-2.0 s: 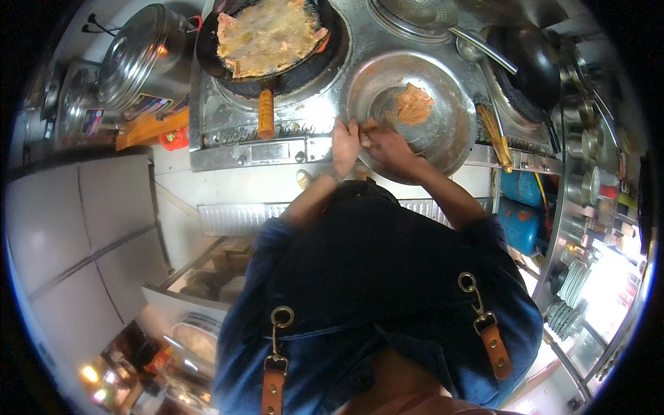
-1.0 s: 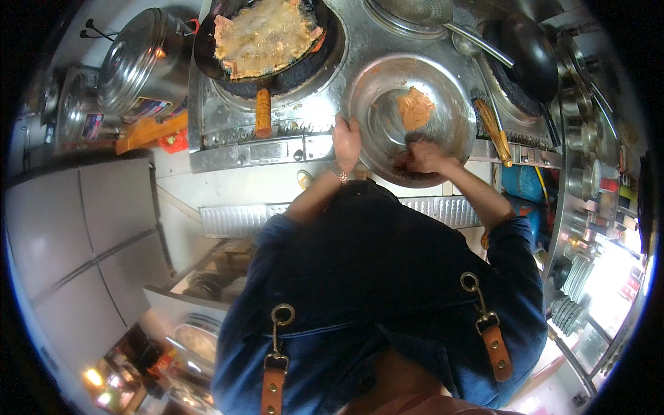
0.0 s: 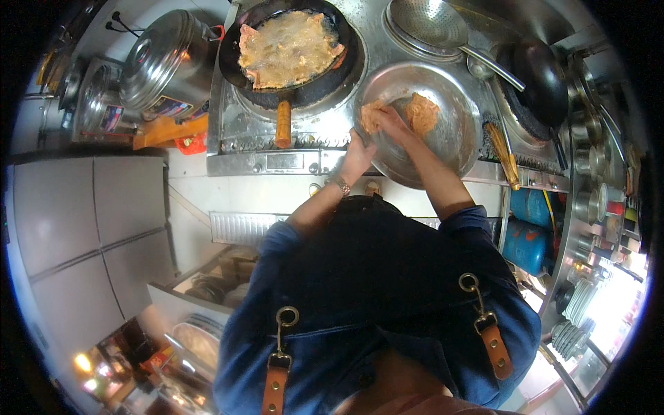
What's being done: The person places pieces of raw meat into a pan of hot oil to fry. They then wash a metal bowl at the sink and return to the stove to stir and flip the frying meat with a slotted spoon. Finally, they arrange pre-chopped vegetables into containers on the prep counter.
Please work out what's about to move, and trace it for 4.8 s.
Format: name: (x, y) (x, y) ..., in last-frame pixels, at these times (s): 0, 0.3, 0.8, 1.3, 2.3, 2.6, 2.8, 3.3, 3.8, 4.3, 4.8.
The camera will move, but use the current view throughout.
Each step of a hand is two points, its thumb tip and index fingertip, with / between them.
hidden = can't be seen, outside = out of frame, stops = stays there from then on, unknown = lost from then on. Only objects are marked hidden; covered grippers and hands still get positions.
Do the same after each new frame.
long raw meat slice: (371, 115) (394, 122) (409, 112) (419, 108) (427, 103) (429, 102) (426, 102) (400, 73) (299, 30) (251, 33) (306, 28)
left hand: (373, 145)/(360, 130) (372, 135)/(352, 114) (399, 115)/(400, 110) (395, 108)/(396, 100) (403, 110)/(410, 105) (408, 107)/(413, 105) (405, 102)/(412, 98) (380, 85)/(383, 81) (281, 58)/(285, 54) (224, 154)/(228, 145) (235, 206)/(240, 200)
right hand: (369, 112)/(364, 113) (404, 112)/(391, 109) (421, 110)/(408, 106) (425, 108)/(420, 102) (434, 107)/(433, 93) (441, 96)/(441, 86) (450, 88)/(445, 84) (419, 43)/(421, 42) outside (244, 20)/(249, 13) (305, 12)/(314, 10)

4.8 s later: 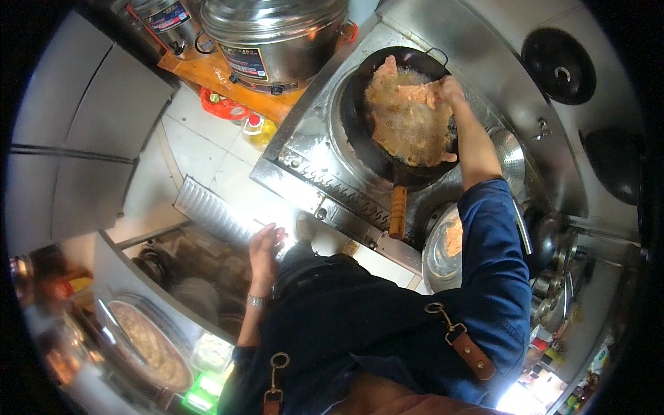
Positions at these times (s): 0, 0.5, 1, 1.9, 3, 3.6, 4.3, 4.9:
short raw meat slice: (454, 238) (454, 238) (449, 227) (424, 248) (476, 244) (421, 237) (460, 224) (444, 228)
large steel bowl: (444, 252) (444, 252) (455, 250) (457, 250) (455, 249) (455, 248) (455, 249) (461, 259)
left hand: (270, 232)/(273, 225) (358, 247)/(364, 244) (424, 252)/(416, 252) (422, 246)/(419, 247) (421, 247)/(416, 243) (418, 245)/(415, 244) (417, 241)/(415, 242) (433, 252)/(425, 246)
right hand: (433, 83)/(439, 86) (512, 216)/(513, 204) (443, 229)/(461, 217) (420, 263)/(420, 249) (482, 241)/(479, 240) (419, 250)/(417, 245) (458, 239)/(455, 234) (450, 223)/(446, 220)

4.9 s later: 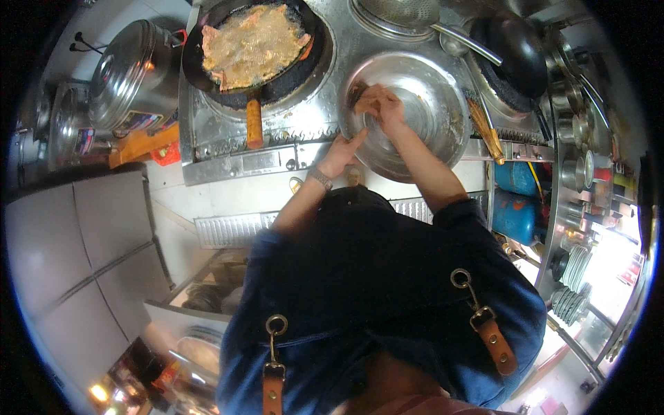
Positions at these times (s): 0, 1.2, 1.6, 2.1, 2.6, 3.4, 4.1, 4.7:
short raw meat slice: (368, 101) (417, 155) (394, 96) (375, 91) (398, 106) (361, 124) (306, 35) (265, 23)
large steel bowl: (404, 116) (401, 113) (396, 111) (396, 111) (396, 111) (400, 114) (391, 106) (391, 106)
left hand: (365, 130)/(365, 131) (351, 122)/(349, 121) (341, 114)/(316, 108) (359, 91)/(360, 85) (387, 94)/(383, 78) (365, 143)/(367, 134) (252, 142)/(280, 138) (265, 101)/(275, 100)
right hand: (373, 92)/(366, 92) (415, 160)/(420, 158) (416, 91)/(403, 84) (405, 87)/(390, 78) (399, 97)/(393, 95) (357, 124)/(355, 128) (308, 22)/(312, 15) (267, 9)/(274, 3)

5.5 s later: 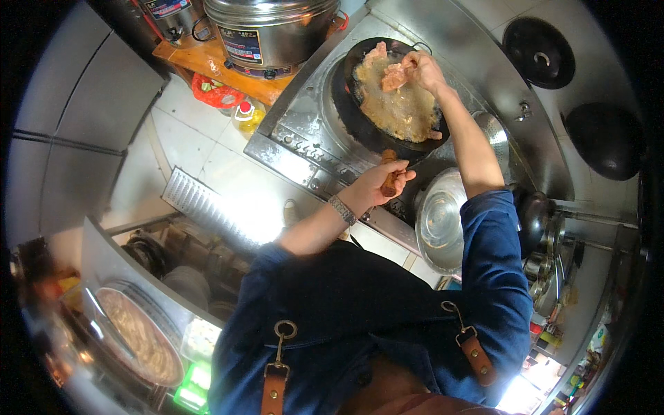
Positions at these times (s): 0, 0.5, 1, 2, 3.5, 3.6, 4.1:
short raw meat slice: (395, 76) (387, 101) (387, 101) hidden hidden hidden hidden
large steel bowl: (444, 221) (444, 221) (444, 221) (485, 341) outside outside outside
black wok with wooden handle: (395, 98) (397, 98) (405, 101) (412, 133) stops
left hand: (403, 161)/(404, 169) (402, 162)/(406, 170) (376, 148)/(387, 161) (465, 264)/(461, 269) outside/(404, 413) outside/(403, 413) outside
right hand: (410, 69)/(408, 63) (455, 96)/(441, 81) (481, 281)/(476, 283) (445, 366)/(441, 361) outside/(374, 412) (374, 414)/(373, 412) outside

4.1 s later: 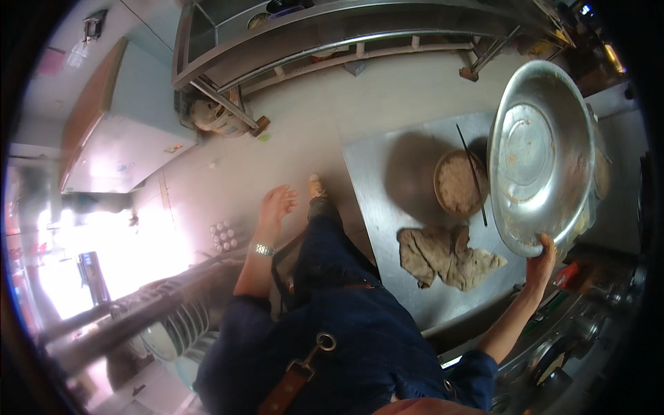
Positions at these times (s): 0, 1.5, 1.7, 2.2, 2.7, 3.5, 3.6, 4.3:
large steel bowl: (541, 158) outside outside outside stops
left hand: (283, 187)/(288, 187) (266, 3)/(272, 6) outside outside outside outside outside outside
right hand: (547, 237)/(542, 231) outside outside outside outside outside outside outside

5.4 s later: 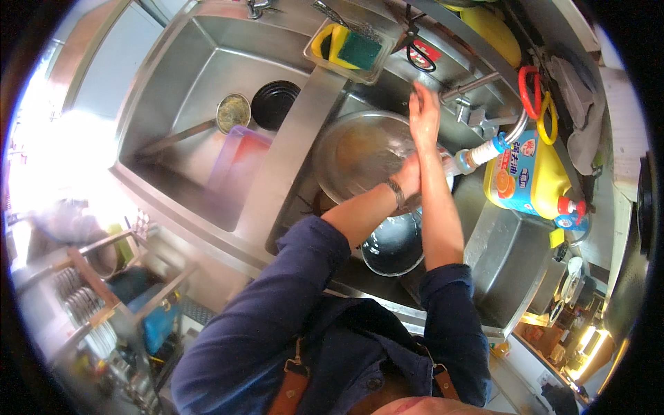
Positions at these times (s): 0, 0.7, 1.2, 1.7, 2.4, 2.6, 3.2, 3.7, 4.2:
large steel bowl: (366, 158) (366, 158) (391, 172) (401, 193) (408, 203) (410, 203) (410, 206) (406, 204) (405, 202)
green scouring sponge: (360, 50) (395, 120) (401, 164) (404, 197) (407, 144) (370, 162) (368, 214) (379, 168) hidden
left hand: (432, 145)/(442, 153) (350, 192)/(362, 212) (360, 212)/(362, 205) (364, 222)/(365, 218) (366, 228)/(368, 222) (367, 223)/(367, 222) (368, 222)/(368, 214) (365, 222)/(364, 218) (363, 218)/(365, 206)
right hand: (410, 96)/(412, 85) (393, 127)/(403, 119) (412, 171)/(418, 160) (395, 203)/(405, 192) (399, 156)/(406, 153) (376, 169)/(381, 164) (372, 212)/(368, 206) (374, 183)/(382, 173) (435, 239)/(443, 230)

